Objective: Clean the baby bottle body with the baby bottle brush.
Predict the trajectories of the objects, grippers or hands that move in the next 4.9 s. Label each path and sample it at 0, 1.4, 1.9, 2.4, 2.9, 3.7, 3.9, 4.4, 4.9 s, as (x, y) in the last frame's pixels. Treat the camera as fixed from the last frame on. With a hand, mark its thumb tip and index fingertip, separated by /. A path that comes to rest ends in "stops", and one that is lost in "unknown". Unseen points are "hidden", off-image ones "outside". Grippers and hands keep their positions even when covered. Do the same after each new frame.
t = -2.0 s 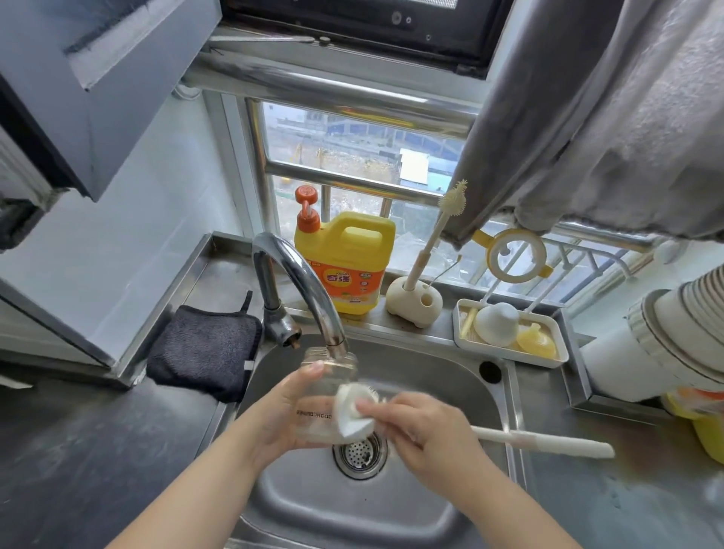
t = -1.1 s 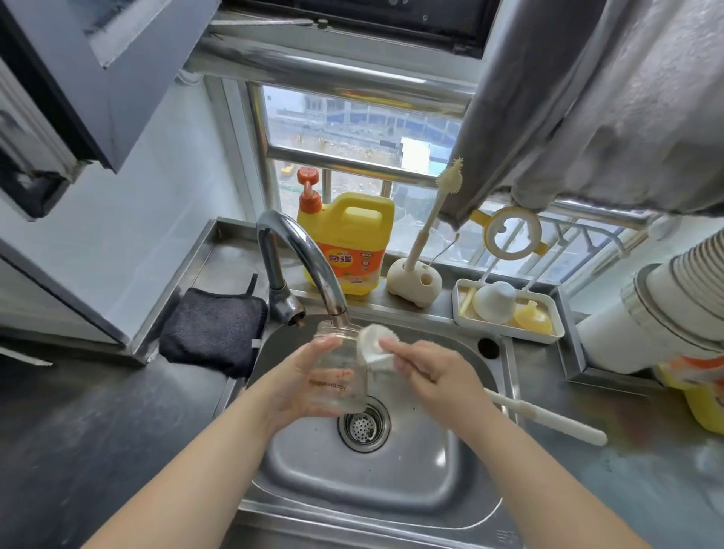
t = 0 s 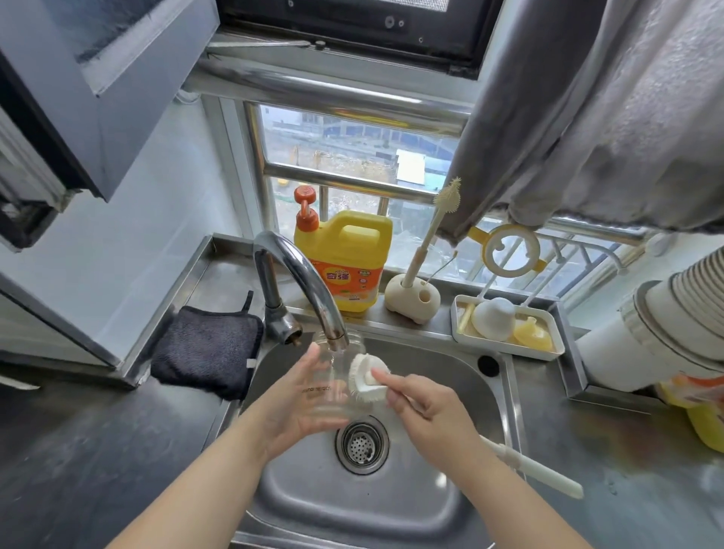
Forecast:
clear baby bottle: (339, 379) (326, 383) (316, 377) (330, 380) (326, 390) (321, 381) (309, 374) (307, 369) (320, 379)
white long-handled bottle brush: (466, 432) (449, 415) (438, 425) (459, 439) (480, 420) (461, 408) (428, 416) (451, 433) (445, 439)
left hand: (320, 346)/(345, 364) (319, 366)/(341, 367) (316, 355)/(339, 361) (333, 359)/(340, 365) (334, 382)/(342, 371) (323, 370)/(335, 367) (317, 364)/(330, 362) (305, 360)/(323, 363) (334, 373)/(344, 368)
right hand: (386, 397)/(368, 375) (372, 368)/(358, 343) (365, 384)/(351, 356) (377, 398)/(362, 375) (383, 380)/(367, 359) (372, 366)/(357, 338) (343, 404)/(322, 377) (369, 395)/(350, 375) (364, 398)/(344, 369)

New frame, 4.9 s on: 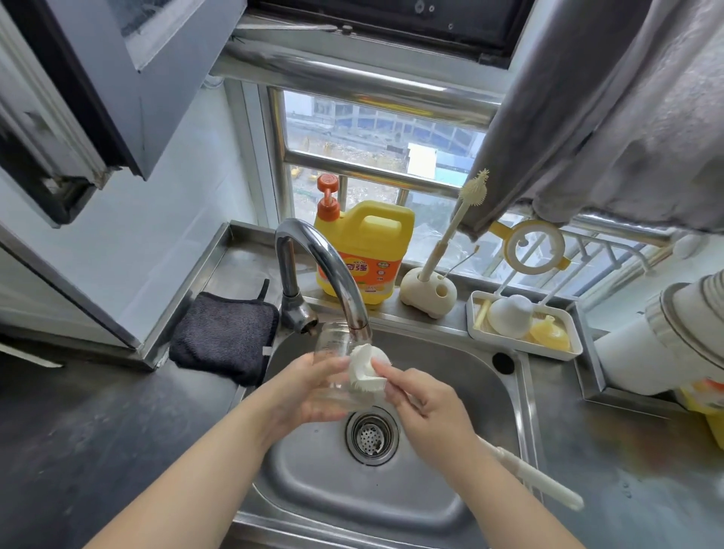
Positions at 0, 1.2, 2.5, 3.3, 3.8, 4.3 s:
white long-handled bottle brush: (467, 432) (445, 405) (495, 428) (491, 424) (473, 432) (493, 436)
left hand: (354, 362)/(362, 358) (337, 358)/(358, 364) (346, 368)/(357, 355) (346, 367)/(360, 351) (366, 376)/(367, 348) (349, 362)/(336, 326)
right hand: (385, 389)/(366, 359) (366, 366)/(355, 336) (395, 383)/(377, 360) (396, 375)/(383, 345) (384, 381)/(372, 346) (391, 391)/(380, 366)

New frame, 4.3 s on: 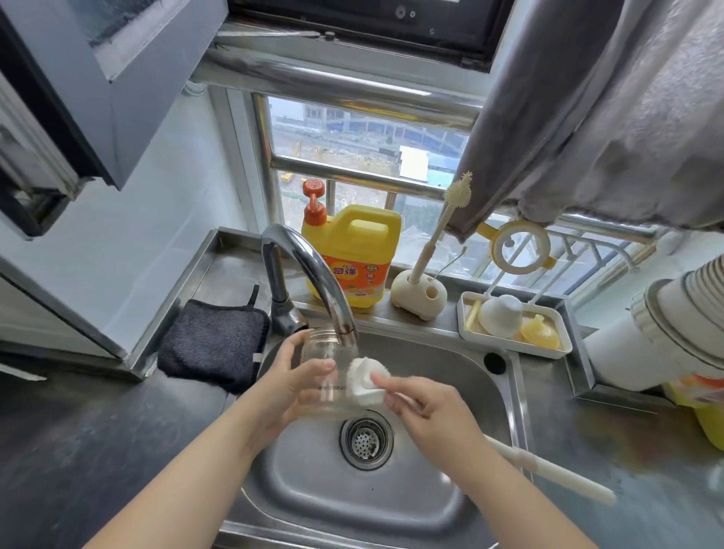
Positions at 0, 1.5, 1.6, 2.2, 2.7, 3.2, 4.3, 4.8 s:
clear baby bottle: (328, 374) (346, 361) (343, 365) (332, 394) (332, 395) (329, 381) (327, 371) (311, 368)
white long-handled bottle brush: (481, 437) (463, 434) (480, 442) (459, 435) (457, 445) (482, 439) (461, 438) (419, 422)
left hand: (336, 368)/(325, 331) (337, 360)/(339, 372) (315, 357)/(323, 382) (329, 364)/(331, 366) (338, 354)/(328, 351) (340, 348)/(339, 355) (330, 330)/(300, 332) (314, 336)/(286, 352)
right hand: (380, 395)/(368, 370) (377, 389)/(366, 356) (382, 396)/(371, 363) (372, 391)/(358, 357) (370, 400)/(356, 366) (389, 392)/(373, 366) (382, 379)/(374, 347) (346, 389)/(333, 361)

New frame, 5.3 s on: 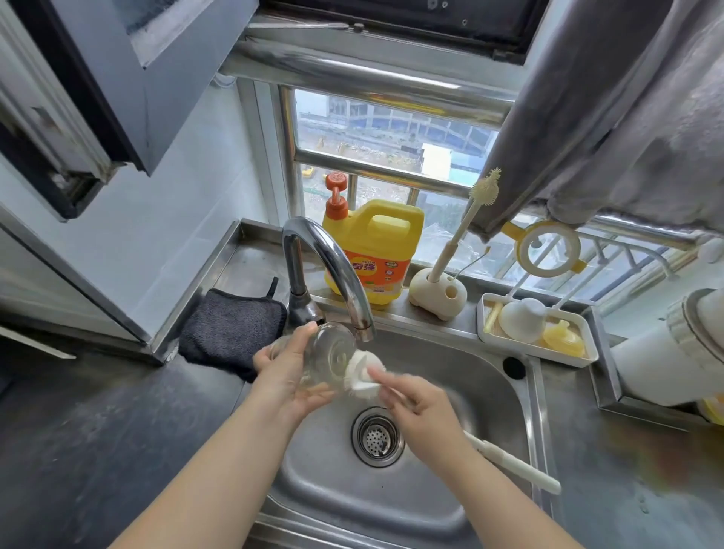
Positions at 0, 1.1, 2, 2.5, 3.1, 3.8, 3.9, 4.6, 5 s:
clear baby bottle: (320, 355) (328, 353) (349, 385) (343, 392) (355, 390) (338, 379) (337, 377) (328, 376) (326, 380)
white long-handled bottle brush: (452, 429) (478, 416) (515, 427) (490, 404) (474, 427) (518, 419) (514, 423) (485, 398) (477, 414)
left hand: (320, 320)/(292, 334) (331, 315)/(316, 326) (373, 371)/(337, 371) (370, 372)/(329, 352) (374, 360)/(346, 330) (364, 404)/(365, 341) (362, 398)/(361, 335) (349, 409)/(338, 340) (350, 413)/(344, 342)
right hand: (374, 388)/(364, 368) (398, 372)/(383, 350) (416, 374)/(399, 353) (399, 372)/(377, 352) (395, 384)/(381, 358) (390, 390)/(353, 371) (392, 397)/(341, 374) (383, 385)/(381, 381) (389, 396)/(409, 416)

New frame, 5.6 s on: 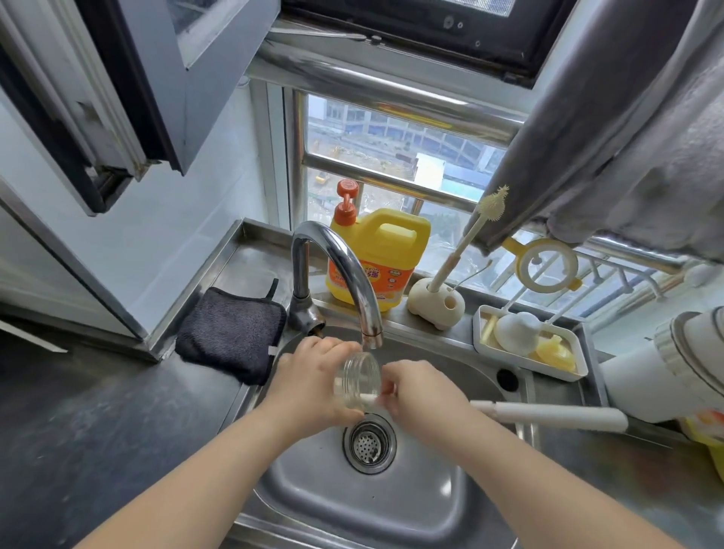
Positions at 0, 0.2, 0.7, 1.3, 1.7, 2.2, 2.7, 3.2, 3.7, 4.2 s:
clear baby bottle: (345, 379) (343, 375) (345, 357) (346, 360) (350, 361) (352, 362) (350, 351) (347, 353) (333, 364) (346, 359)
white long-handled bottle brush: (464, 408) (470, 381) (453, 402) (457, 409) (474, 399) (466, 356) (466, 353) (466, 350) (496, 364) (473, 358)
left hand: (371, 412)/(363, 339) (371, 402)/(357, 332) (356, 392)/(351, 329) (363, 396)/(356, 331) (372, 396)/(357, 338) (377, 390)/(358, 328) (378, 379)/(367, 326) (368, 383)/(355, 317) (356, 393)/(347, 328) (371, 385)/(358, 317)
right hand: (382, 397)/(383, 403) (391, 372)/(393, 376) (363, 376)/(375, 386) (367, 380)/(378, 394) (388, 379)/(393, 388) (395, 354)/(390, 361) (397, 350)/(392, 350) (406, 348)/(389, 342) (396, 368)/(406, 373) (399, 353)/(387, 351)

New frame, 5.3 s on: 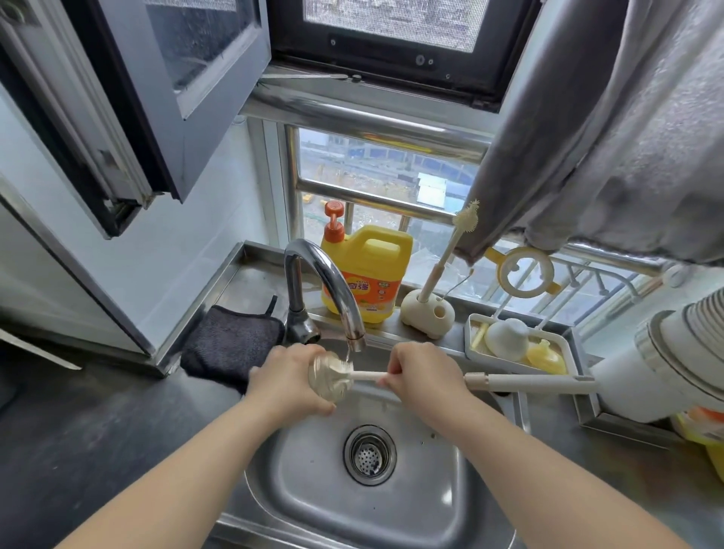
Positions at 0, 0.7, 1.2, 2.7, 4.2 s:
clear baby bottle: (320, 377) (343, 380) (324, 364) (332, 368) (351, 375)
white long-handled bottle brush: (456, 381) (442, 382) (462, 374) (456, 391) (467, 391)
left hand: (339, 403)/(335, 349) (362, 407)/(350, 348) (346, 384)/(332, 337) (334, 394)/(338, 333) (349, 409)/(347, 353)

